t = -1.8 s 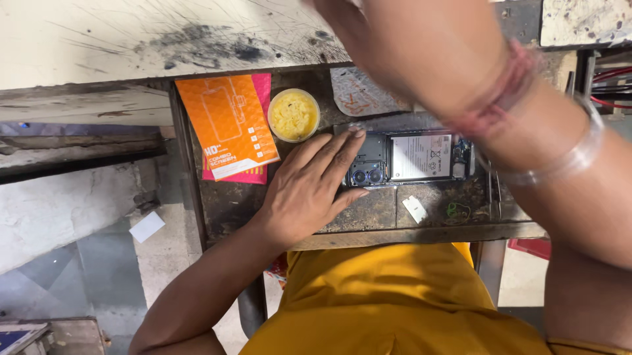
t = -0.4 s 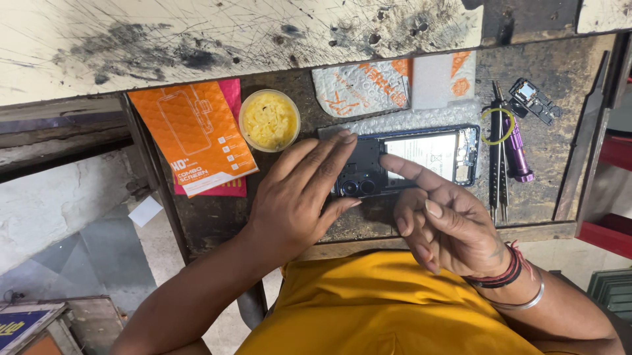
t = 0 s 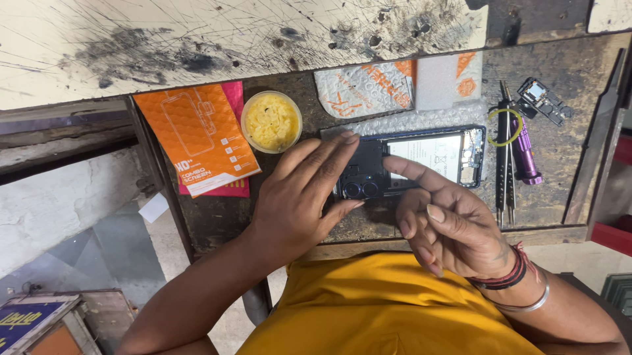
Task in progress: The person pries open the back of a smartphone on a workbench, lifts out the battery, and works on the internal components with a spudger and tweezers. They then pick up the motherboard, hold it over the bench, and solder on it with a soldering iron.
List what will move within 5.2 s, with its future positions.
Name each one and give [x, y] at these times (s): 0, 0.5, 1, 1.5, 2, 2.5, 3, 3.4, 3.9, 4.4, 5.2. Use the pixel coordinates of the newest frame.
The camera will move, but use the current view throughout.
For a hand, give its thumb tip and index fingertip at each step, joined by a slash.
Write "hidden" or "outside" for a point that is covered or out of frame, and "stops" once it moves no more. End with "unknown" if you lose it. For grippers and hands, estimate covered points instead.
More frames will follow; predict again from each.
opened blue smartphone: [409, 163] [410, 161] [406, 154] [414, 161] [418, 162] [421, 161] [420, 154] [430, 150] [431, 149] [400, 141] [406, 177]
black plastic motherboard cover: [362, 170] [362, 169] [361, 164] [348, 169] [334, 177] [325, 167] [227, 134] [89, 12] outside stops
left hand: [356, 207]/[352, 138] [354, 208]/[349, 133] [354, 200]/[348, 131] [347, 198]/[353, 131] [361, 191]/[358, 142] [339, 170]/[338, 147] [238, 116]/[196, 66] outside outside [406, 161]/[406, 134] [406, 191]/[403, 168]
right hand: [439, 205]/[392, 166] [434, 206]/[390, 164] [426, 193]/[387, 148] [401, 197]/[364, 164] [402, 208]/[412, 152] [416, 194]/[430, 128] [420, 184]/[446, 119] [427, 181]/[463, 117] [424, 183]/[472, 117] [393, 186]/[443, 125] [434, 162]/[438, 150]

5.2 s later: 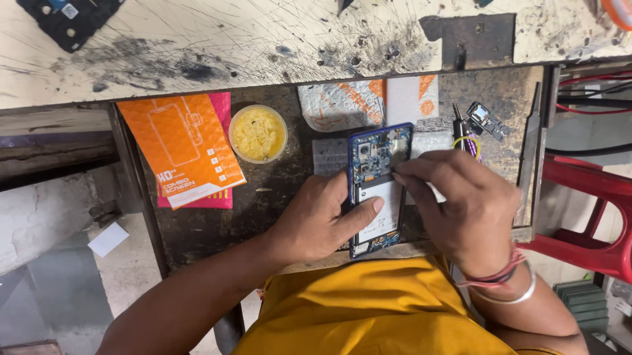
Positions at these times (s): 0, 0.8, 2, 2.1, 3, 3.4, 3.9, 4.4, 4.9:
opened blue smartphone: [378, 190] [372, 192] [371, 188] [372, 189] [365, 178] [353, 172] [351, 168] [363, 174] [378, 190]
left hand: [380, 203]/[375, 183] [375, 205]/[374, 180] [373, 193]/[368, 171] [372, 194]/[365, 174] [365, 179]/[367, 159] [353, 171]/[358, 151] [353, 165]/[359, 147] [366, 163]/[371, 150] [378, 186]/[380, 163]
right hand: [402, 176]/[406, 164] [392, 185]/[391, 169] [389, 174]/[389, 166] [390, 172]/[391, 166] [384, 164]/[384, 155] [375, 170]/[373, 151] [371, 177]/[364, 155] [391, 180]/[389, 162] [382, 184]/[382, 170]

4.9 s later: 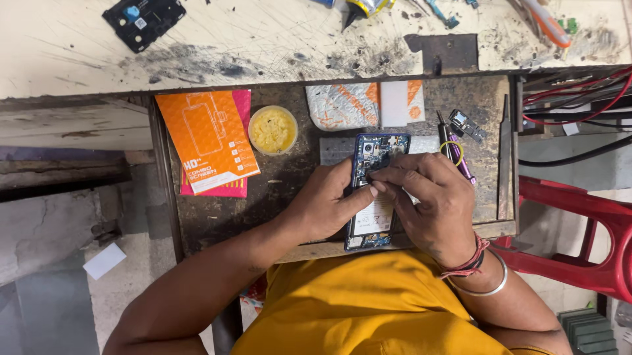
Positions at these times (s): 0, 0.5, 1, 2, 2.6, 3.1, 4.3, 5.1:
opened blue smartphone: [375, 193] [377, 198] [373, 200] [402, 230] [404, 244] [346, 187] [367, 198] [364, 201]
silver metal tweezers: hidden hidden hidden hidden hidden hidden [617, 64] [469, 189]
left hand: [375, 189]/[377, 170] [375, 200]/[374, 177] [368, 199]/[370, 177] [398, 225]/[396, 209] [401, 239]/[406, 222] [331, 169]/[343, 156] [362, 177]/[370, 165] [360, 179]/[367, 167]
right hand: [379, 186]/[379, 172] [379, 185]/[384, 175] [374, 186]/[380, 178] [442, 163]/[445, 158] [443, 159]/[444, 146] [473, 174]/[479, 165] outside [427, 188]/[440, 179]

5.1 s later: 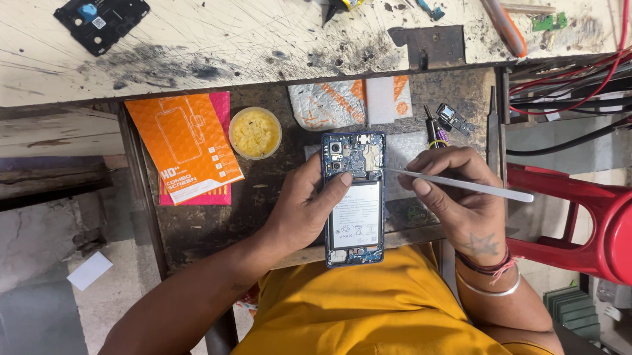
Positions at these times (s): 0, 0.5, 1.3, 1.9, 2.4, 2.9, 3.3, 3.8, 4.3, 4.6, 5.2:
silver metal tweezers: [458, 183] [457, 187] [440, 189] [460, 194] [447, 211] [446, 213] [453, 177] [443, 172] [446, 171] [460, 198] [448, 217]
right hand: [416, 184]/[429, 174] [413, 181]/[425, 175] [410, 185]/[417, 179] [420, 186]/[429, 180] [410, 193]/[418, 190] [423, 197]/[412, 192] [421, 181]/[426, 172] [421, 180]/[425, 169] [428, 177]/[432, 167] [423, 193]/[432, 183] [409, 196]/[418, 190]

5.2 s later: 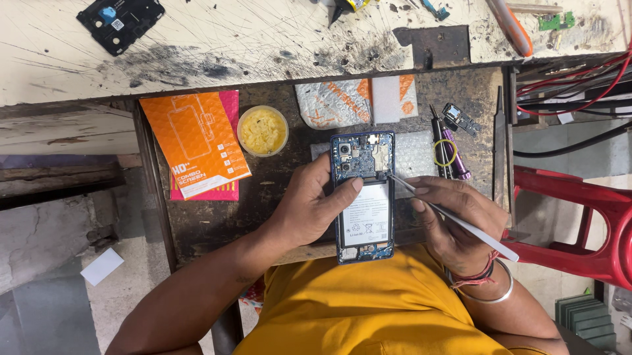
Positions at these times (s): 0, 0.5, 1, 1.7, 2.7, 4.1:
silver metal tweezers: [453, 217] [452, 221] [449, 225] [440, 222] [441, 230] [446, 201]

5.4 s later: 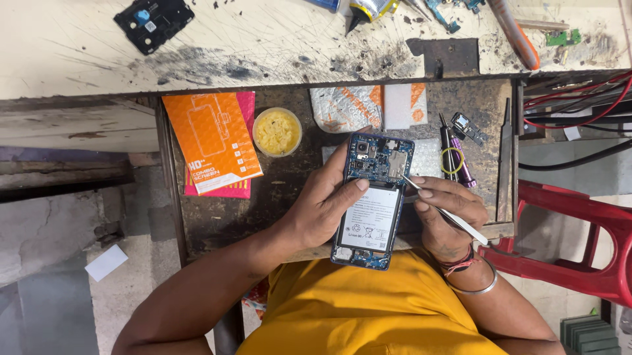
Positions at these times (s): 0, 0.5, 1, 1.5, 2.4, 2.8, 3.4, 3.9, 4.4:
silver metal tweezers: [445, 210] [446, 213] [449, 212] [435, 226] [417, 221] [413, 222] [416, 220] [409, 225] [409, 231]
left hand: [367, 180]/[370, 132] [367, 180]/[374, 140] [366, 179]/[372, 141] [374, 191]/[382, 158] [374, 190]/[384, 158] [373, 189]/[383, 158] [374, 189]/[384, 156] [375, 195]/[385, 154] [374, 200]/[389, 158]
right hand: [417, 201]/[422, 195] [416, 204]/[422, 200] [423, 202]/[426, 193] [400, 209]/[405, 203] [384, 209]/[383, 200] [385, 208]/[377, 201] [383, 205]/[381, 196] [383, 214]/[374, 204] [388, 217]/[375, 209]

